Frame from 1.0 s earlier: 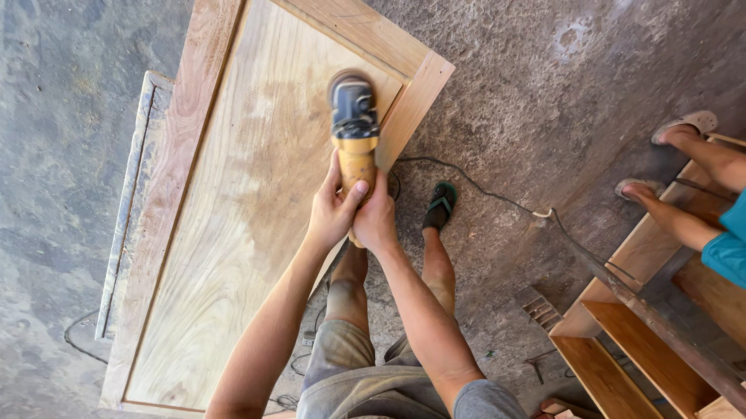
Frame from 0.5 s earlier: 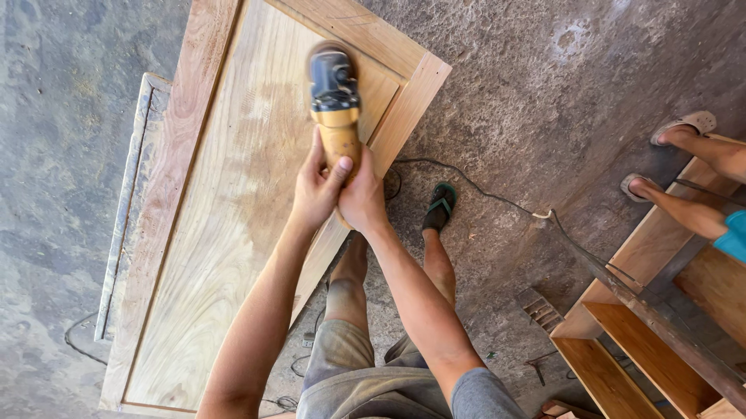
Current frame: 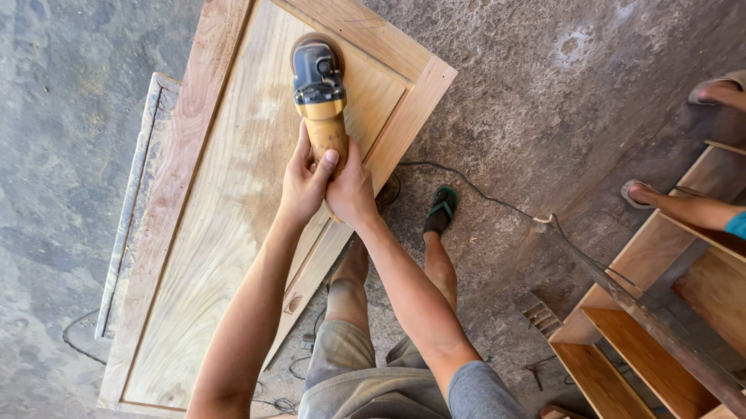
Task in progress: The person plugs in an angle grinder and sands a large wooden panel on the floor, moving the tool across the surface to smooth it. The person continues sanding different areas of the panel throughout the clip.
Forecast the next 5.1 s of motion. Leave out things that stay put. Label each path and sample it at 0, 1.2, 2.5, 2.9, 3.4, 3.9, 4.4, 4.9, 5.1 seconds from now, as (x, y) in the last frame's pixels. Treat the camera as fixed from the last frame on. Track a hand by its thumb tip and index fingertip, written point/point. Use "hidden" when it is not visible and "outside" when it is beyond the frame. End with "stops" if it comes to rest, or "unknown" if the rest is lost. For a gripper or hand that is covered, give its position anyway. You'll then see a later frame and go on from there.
yellow and black angle grinder: (322, 112) (321, 226) (368, 142) (335, 156) (293, 223) (319, 166) (342, 135) (334, 147) (357, 89)
left hand: (341, 155)/(309, 120) (345, 243)/(322, 236) (396, 166)/(357, 164) (363, 180)/(332, 176) (328, 230)/(287, 270) (334, 228)/(289, 271) (335, 233)/(291, 272) stops
right hand: (321, 163)/(343, 137) (356, 252)/(342, 219) (402, 176)/(395, 140) (368, 189)/(364, 155) (328, 249)/(317, 214) (342, 208)/(339, 168) (367, 177)/(367, 131) (366, 178)/(364, 133) (379, 141)/(384, 98)

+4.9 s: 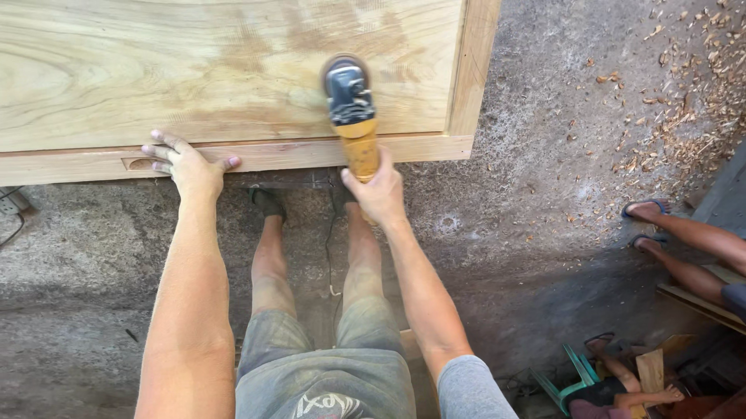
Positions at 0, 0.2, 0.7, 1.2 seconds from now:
yellow and black angle grinder: (354, 129) (414, 130) (405, 135) (387, 146)
left hand: (239, 160)/(149, 135) (237, 160)/(148, 135) (235, 159)/(145, 133) (236, 153)/(169, 127)
right hand: (348, 173)/(378, 148) (387, 169)/(414, 152) (383, 173)/(411, 156) (368, 187)/(381, 160)

